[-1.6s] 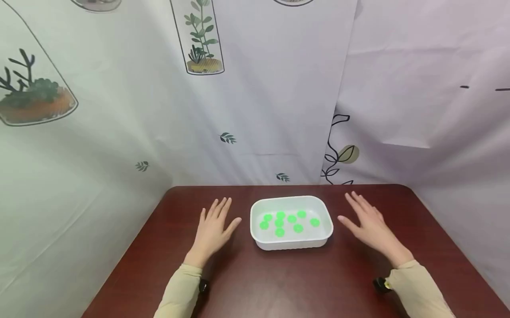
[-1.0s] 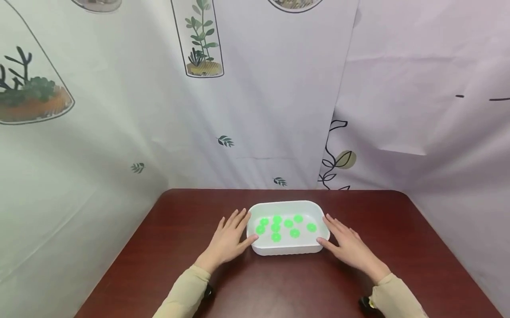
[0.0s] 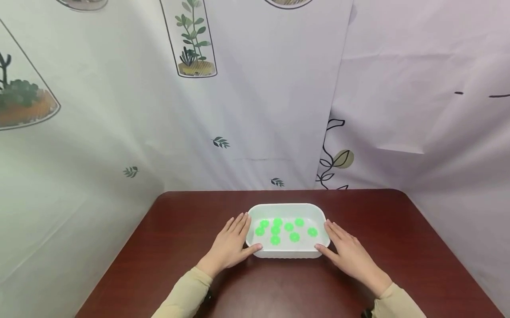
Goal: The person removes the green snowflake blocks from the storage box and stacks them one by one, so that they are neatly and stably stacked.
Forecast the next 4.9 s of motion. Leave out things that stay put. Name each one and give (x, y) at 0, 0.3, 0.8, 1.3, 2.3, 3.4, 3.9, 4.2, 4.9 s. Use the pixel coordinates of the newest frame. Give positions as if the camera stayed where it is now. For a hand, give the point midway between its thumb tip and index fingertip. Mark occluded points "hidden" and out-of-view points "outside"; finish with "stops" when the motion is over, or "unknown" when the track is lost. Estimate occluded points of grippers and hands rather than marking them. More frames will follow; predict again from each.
green snowflake block: (312, 232) (312, 232) (312, 232) (312, 232) (311, 233) (301, 236) (301, 235) (300, 225) (306, 191)
right hand: (319, 237) (318, 235) (312, 211) (302, 214) (309, 232) (303, 239) (297, 235) (295, 225) (301, 190)

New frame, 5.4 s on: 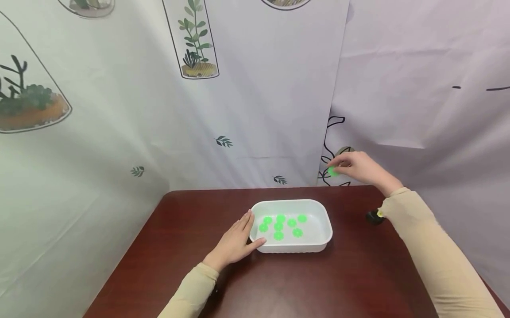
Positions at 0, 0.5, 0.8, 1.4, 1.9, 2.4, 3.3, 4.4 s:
green snowflake block: (332, 171) (349, 177) (348, 187) (349, 207) (353, 214) stops
right hand: (329, 170) (346, 174) (346, 183) (348, 205) (354, 213) (355, 215) (345, 202) (286, 201)

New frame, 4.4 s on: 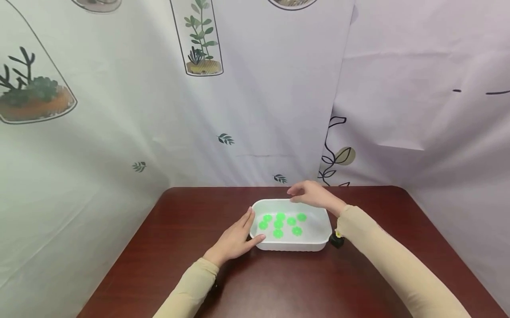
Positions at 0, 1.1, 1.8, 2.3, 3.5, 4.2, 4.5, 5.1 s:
green snowflake block: (280, 216) (280, 216) (282, 220) (281, 223) (276, 213) (277, 196) (294, 184) (330, 168)
right hand: (287, 199) (275, 219) (279, 225) (280, 229) (270, 217) (274, 198) (292, 185) (331, 170)

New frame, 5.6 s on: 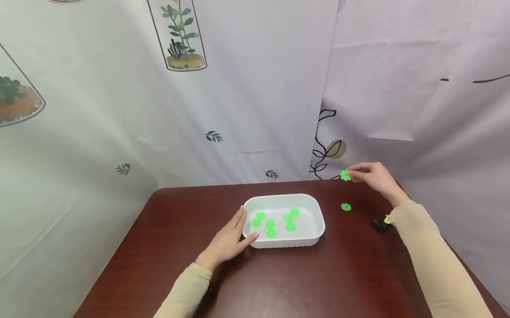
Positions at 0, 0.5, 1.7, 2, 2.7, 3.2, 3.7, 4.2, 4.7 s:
green snowflake block: (345, 175) (348, 197) (346, 206) stops
right hand: (347, 172) (351, 195) (349, 205) (349, 205) (351, 195) (324, 183) (285, 184) (267, 199) (263, 212)

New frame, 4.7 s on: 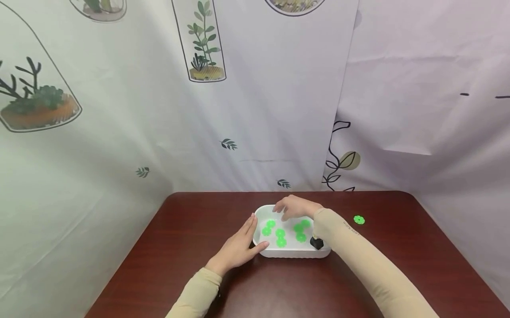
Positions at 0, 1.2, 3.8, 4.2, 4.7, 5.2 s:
green snowflake block: (271, 224) (271, 230) (275, 231) (275, 226) (282, 206) (303, 188)
right hand: (275, 219) (268, 235) (273, 235) (273, 227) (282, 207) (303, 188)

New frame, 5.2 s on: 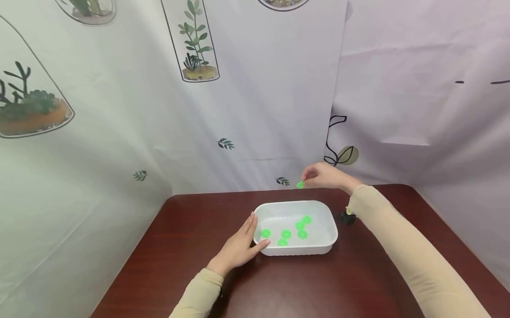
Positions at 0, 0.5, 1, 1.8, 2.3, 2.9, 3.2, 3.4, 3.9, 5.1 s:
green snowflake block: (300, 185) (332, 177) (352, 192) (360, 207) (361, 212) stops
right hand: (301, 185) (335, 179) (354, 193) (363, 208) (362, 213) (364, 218) (364, 220) (362, 219) (361, 217) (358, 217)

